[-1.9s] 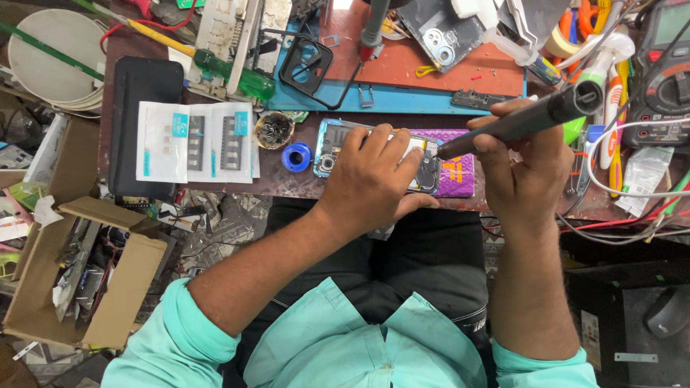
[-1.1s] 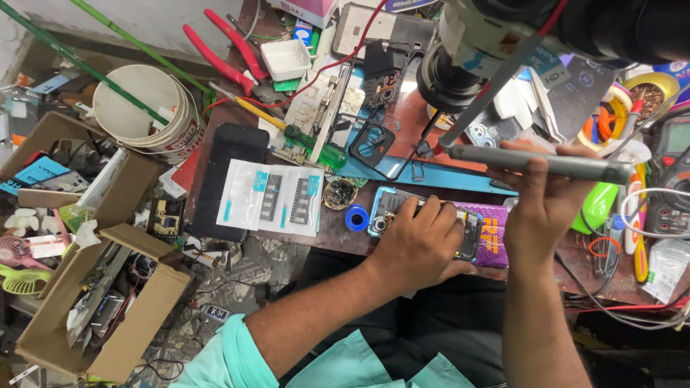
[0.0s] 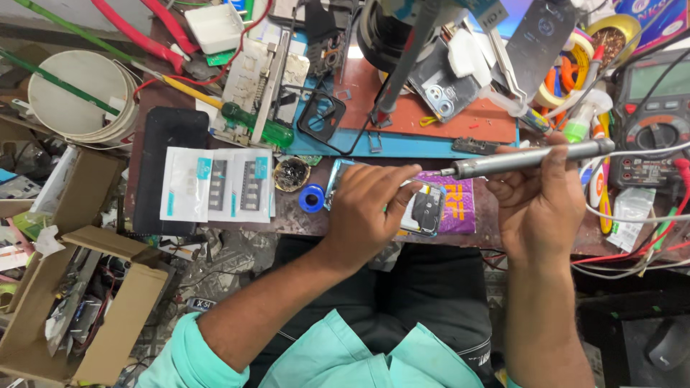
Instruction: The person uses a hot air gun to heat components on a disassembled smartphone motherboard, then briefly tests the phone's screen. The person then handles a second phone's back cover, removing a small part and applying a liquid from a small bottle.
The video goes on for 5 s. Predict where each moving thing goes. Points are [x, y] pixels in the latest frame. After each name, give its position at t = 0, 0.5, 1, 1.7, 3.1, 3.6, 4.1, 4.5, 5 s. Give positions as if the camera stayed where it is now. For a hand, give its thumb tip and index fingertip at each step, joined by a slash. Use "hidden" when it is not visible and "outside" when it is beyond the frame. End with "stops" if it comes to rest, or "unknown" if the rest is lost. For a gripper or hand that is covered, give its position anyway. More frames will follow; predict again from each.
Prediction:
silver electric screwdriver: [523, 160] [548, 168] [558, 193] [554, 199] [421, 185] [422, 176] [435, 175] [559, 177] [456, 32]
opened blue smartphone: [388, 198] [403, 208] [404, 204] [401, 192] hidden hidden hidden [406, 183] [400, 189]
left hand: [417, 189]/[414, 172] [429, 200]/[424, 193] [433, 204]/[427, 198] [450, 243]/[430, 186] [401, 216]/[402, 181] unknown
right hand: [568, 152]/[548, 142] [577, 165]/[568, 150] [557, 204]/[571, 167] [528, 211]/[574, 176] [424, 216]/[436, 179] [423, 204]/[437, 173] [444, 211]/[452, 169] [568, 160]/[563, 130] [447, 48]/[472, 22]

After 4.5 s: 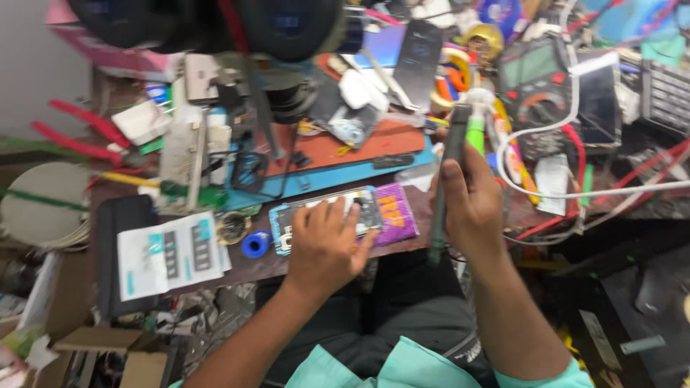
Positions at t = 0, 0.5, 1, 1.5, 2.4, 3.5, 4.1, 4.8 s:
silver electric screwdriver: [448, 178] [323, 82] [343, 138] stops
opened blue smartphone: [326, 219] [315, 226] [333, 231] [364, 236] [391, 284] [382, 289] [425, 304] [413, 315]
left hand: [371, 236]/[350, 206] [364, 252]/[340, 241] [421, 375]/[409, 367] [394, 319]/[382, 313] [385, 291]/[378, 282] [330, 275]/[323, 273] [319, 281]/[329, 251] [365, 332]/[362, 288]
right hand: [438, 163]/[432, 137] [319, 97]/[330, 72] [356, 274]/[343, 228] [396, 264]/[372, 234] [423, 266]/[375, 283] [421, 273]/[376, 285] [459, 299]/[416, 301] [459, 314]/[418, 313]

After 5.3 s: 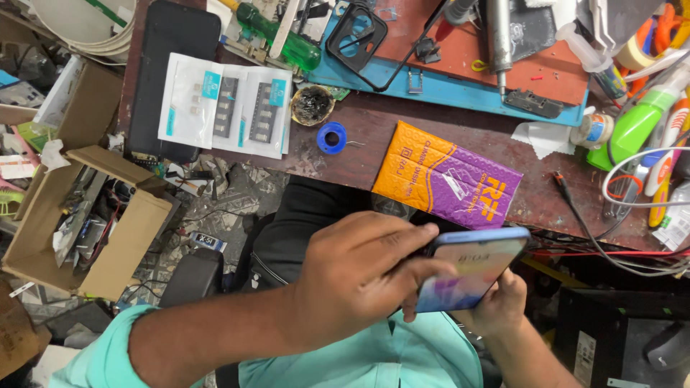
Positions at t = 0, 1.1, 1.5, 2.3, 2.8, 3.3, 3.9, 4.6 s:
opened blue smartphone: [469, 269] [466, 284] [454, 262] [453, 248] [452, 246] [453, 244] [381, 238] [464, 167]
left hand: [439, 282]/[430, 247] [455, 309]/[459, 263] [409, 230]/[414, 233] [395, 208]/[395, 210] [406, 201]/[403, 191] [437, 269]/[450, 218] [455, 332]/[502, 256] [415, 222]/[420, 156]
right hand: [511, 280]/[440, 252] [443, 286]/[423, 275] [487, 254]/[410, 262] [480, 253]/[408, 247] [482, 250]/[410, 247] [487, 252]/[426, 242] [420, 294]/[375, 274] [439, 209]/[458, 168]

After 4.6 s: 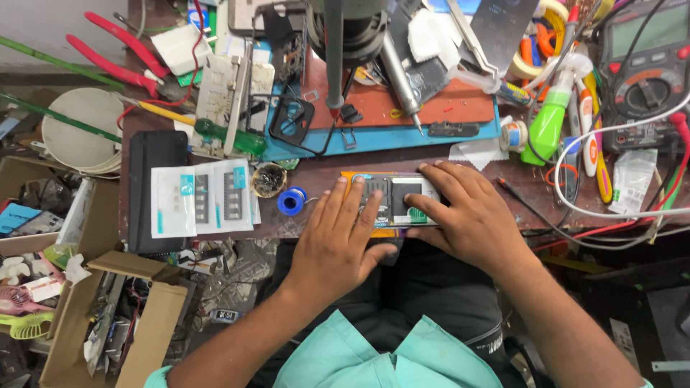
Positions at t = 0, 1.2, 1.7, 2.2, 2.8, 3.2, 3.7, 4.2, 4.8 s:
opened blue smartphone: [397, 200] [447, 206] stops
blue phone back cover: hidden outside outside outside outside outside [497, 209] [491, 272] [505, 261]
dark grey phone panel: [503, 27] [503, 27] [503, 27] [512, 18] [521, 8] [539, 23] stops
small white phone part: hidden hidden hidden hidden hidden hidden [482, 169] [461, 165] [437, 161]
left hand: [391, 252]/[377, 195] [418, 279]/[422, 256] [369, 278]/[363, 260] [377, 293]/[392, 288] [365, 285]/[372, 280] [373, 298]/[378, 292] [469, 290]/[466, 269] [466, 253]/[450, 249] [416, 186]/[426, 154]
right hand: [411, 235]/[414, 196] [406, 321]/[392, 306] [423, 267]/[426, 257] outside outside outside [524, 189]/[525, 139] [496, 266]/[497, 196] [520, 257]/[526, 171]

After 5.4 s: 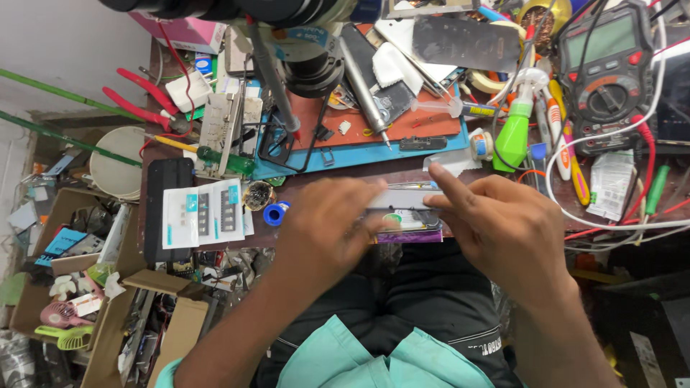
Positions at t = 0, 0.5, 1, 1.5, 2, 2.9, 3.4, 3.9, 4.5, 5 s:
blue phone back cover: [408, 198] [394, 249] [383, 280] [371, 275] [408, 222] [338, 277] [409, 228] [465, 199] [456, 200] [401, 203]
left hand: [378, 215]/[374, 189] [351, 246]/[353, 241] [360, 247]/[354, 243] [289, 199]/[292, 203] [240, 247]/[239, 241] [303, 267]/[283, 280] [273, 246]/[244, 222] [295, 252]/[316, 228] [344, 248]/[328, 226] [325, 229]/[317, 225]
right hand: [437, 210]/[432, 166] [418, 249]/[420, 224] [391, 280]/[386, 255] [399, 282]/[395, 261] [430, 261]/[423, 246] [349, 316]/[344, 310] [427, 253]/[433, 259] [475, 221]/[486, 236] [453, 222]/[458, 234] [372, 221]/[359, 210]

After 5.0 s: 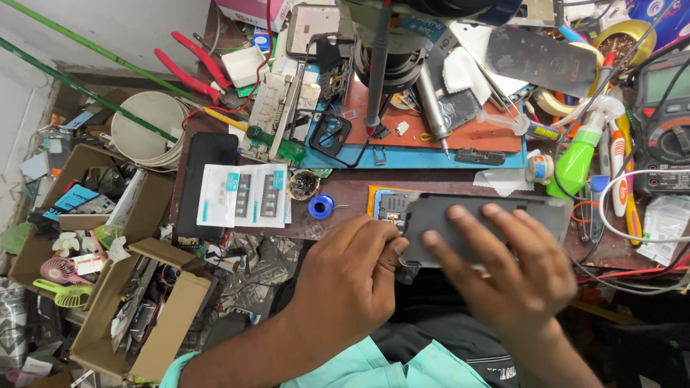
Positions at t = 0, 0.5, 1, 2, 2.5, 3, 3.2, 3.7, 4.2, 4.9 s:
blue phone back cover: [485, 230] [517, 211] [515, 243] [418, 244] [421, 261] [432, 252] [426, 251] [431, 258] [435, 253] [433, 268]
left hand: [397, 243]/[390, 238] [381, 251]/[367, 249] [412, 314]/[391, 288] [381, 231]/[377, 231] [381, 227]/[357, 254] [388, 237]/[376, 221] [379, 232]/[369, 221] [383, 237]/[367, 228] [377, 247]/[386, 214] [388, 250]/[374, 231]
right hand: [447, 242]/[433, 229] [455, 216]/[449, 205] [459, 259]/[453, 254] [460, 266]/[470, 230] [422, 289]/[420, 278] [438, 276]/[437, 261] [424, 284]/[430, 272] [433, 285]/[439, 274] [436, 283]/[444, 279] [424, 280]/[430, 259]

